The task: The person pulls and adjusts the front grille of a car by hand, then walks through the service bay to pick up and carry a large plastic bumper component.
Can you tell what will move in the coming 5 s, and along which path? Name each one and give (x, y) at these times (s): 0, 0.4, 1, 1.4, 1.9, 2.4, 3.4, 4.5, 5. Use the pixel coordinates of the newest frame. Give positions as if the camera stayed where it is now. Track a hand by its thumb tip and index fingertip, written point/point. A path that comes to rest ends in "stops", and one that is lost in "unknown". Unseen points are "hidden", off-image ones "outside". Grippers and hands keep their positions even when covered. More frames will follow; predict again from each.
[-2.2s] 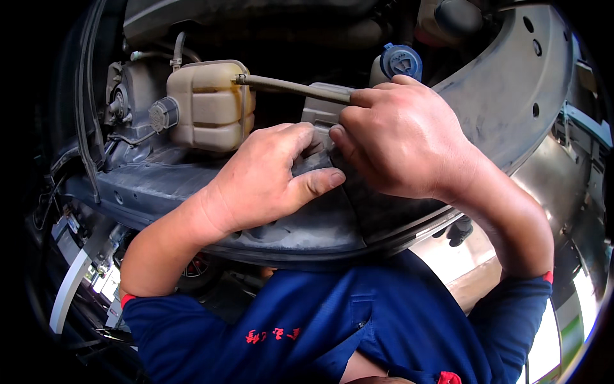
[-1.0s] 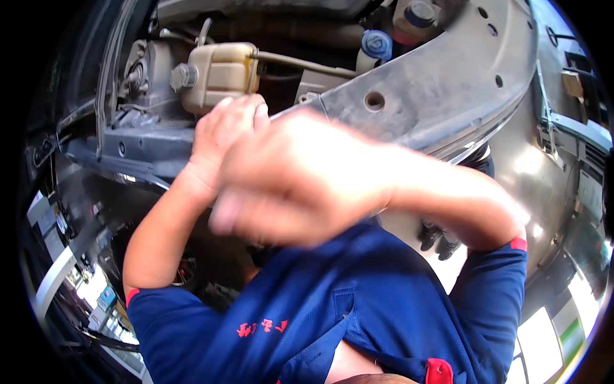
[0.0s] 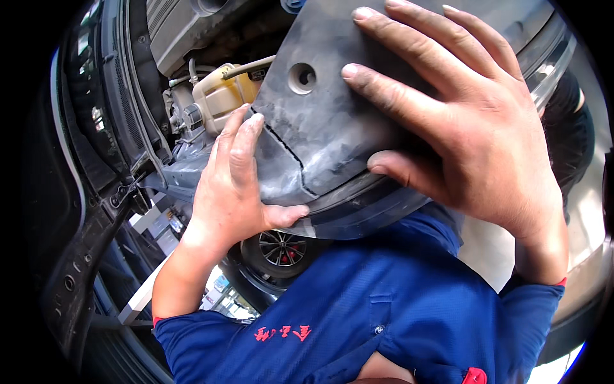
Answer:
long grey plastic grille top cover: (369, 62) (400, 52) (398, 51) (392, 46) (380, 43) (381, 45) (397, 18) outside hidden
left hand: (300, 208)/(259, 112) (295, 223)/(249, 133) (293, 224)/(257, 135) (291, 220)/(259, 139) (293, 219)/(255, 126) (288, 218)/(261, 128) (302, 196)/(263, 126) (299, 63)/(324, 73) (305, 67)/(325, 74)
right hand: (399, 145)/(345, 72) (398, 136)/(353, 66) (405, 130)/(370, 62) (406, 127)/(374, 65) (406, 121)/(379, 65) (405, 118)/(384, 71) (317, 233)/(314, 211) (220, 213)/(250, 199) (177, 166)/(201, 180)

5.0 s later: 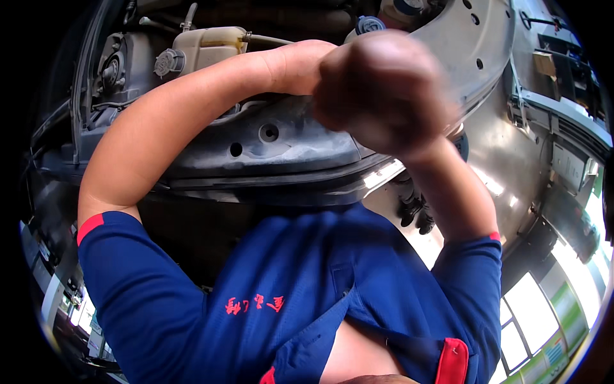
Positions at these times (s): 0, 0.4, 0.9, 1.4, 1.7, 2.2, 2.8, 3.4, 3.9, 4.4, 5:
long grey plastic grille top cover: (460, 58) (456, 51) outside stops
left hand: (354, 74)/(349, 82) (355, 66)/(340, 73) (330, 15)/(322, 38) (364, 52)/(336, 42) (421, 65)/(425, 27) (435, 79)/(432, 34) (434, 248)/(433, 242) (459, 240)/(457, 235) (482, 250)/(479, 250) (487, 228)/(482, 226) (515, 189)/(511, 192)
right hand: (317, 89)/(317, 116) (335, 128)/(331, 153) (468, 160)/(455, 183) (392, 211)/(388, 215) (390, 250)/(384, 253) (354, 266)/(348, 265) (410, 288)/(406, 286) (403, 297)/(401, 297) (472, 284)/(471, 284) (504, 244)/(501, 244) (537, 167)/(536, 168)

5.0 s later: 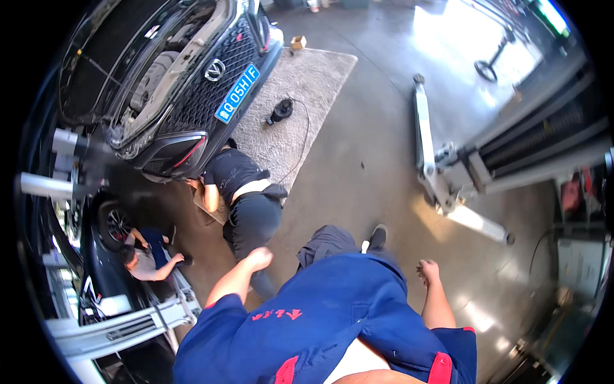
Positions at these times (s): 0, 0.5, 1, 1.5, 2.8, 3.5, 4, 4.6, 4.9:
long grey plastic grille top cover: (182, 69) (182, 69) (182, 69) (182, 69) (227, 7) stops
left hand: (270, 255)/(269, 259) (303, 153)/(301, 157) (291, 54)/(290, 58) (237, 3)/(239, 3) (219, 1)/(216, 3) outside outside/(222, 1) (219, 2)/(220, 4) (218, 2)/(219, 3)
right hand: (422, 262)/(420, 265) (428, 136)/(427, 140) (402, 68)/(402, 70) outside outside unknown

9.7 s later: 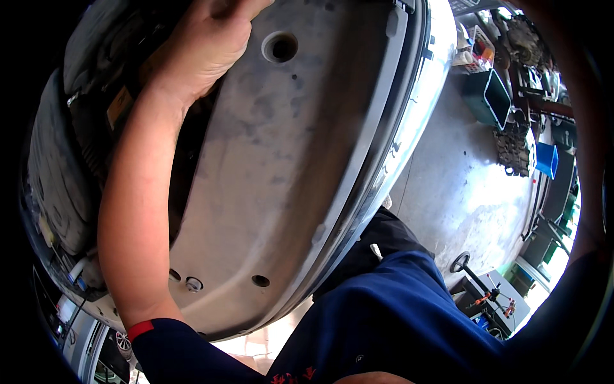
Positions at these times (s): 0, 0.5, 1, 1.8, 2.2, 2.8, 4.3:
long grey plastic grille top cover: (264, 178) (264, 175) (266, 172) (268, 175) (270, 177) (261, 187) (204, 234)
right hand: outside outside outside outside outside outside (462, 150)/(460, 168)

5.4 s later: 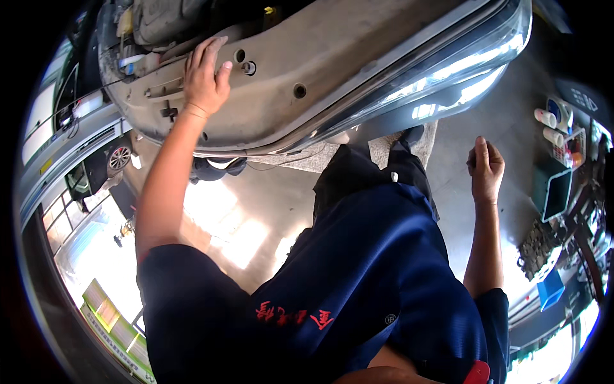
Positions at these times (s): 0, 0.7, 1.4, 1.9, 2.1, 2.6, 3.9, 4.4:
left hand: (231, 61)/(228, 38) (200, 105)/(177, 91) (198, 114)/(177, 102) (183, 115)/(171, 110) (181, 107)/(165, 96) (174, 109)/(167, 93) (325, 27)/(320, 5) outside
right hand: (480, 139)/(474, 158) (404, 155)/(405, 171) (403, 155)/(404, 171) (421, 167)/(420, 180) (440, 190)/(436, 199) (418, 158)/(415, 165) (471, 237)/(468, 237) (505, 217)/(500, 216)

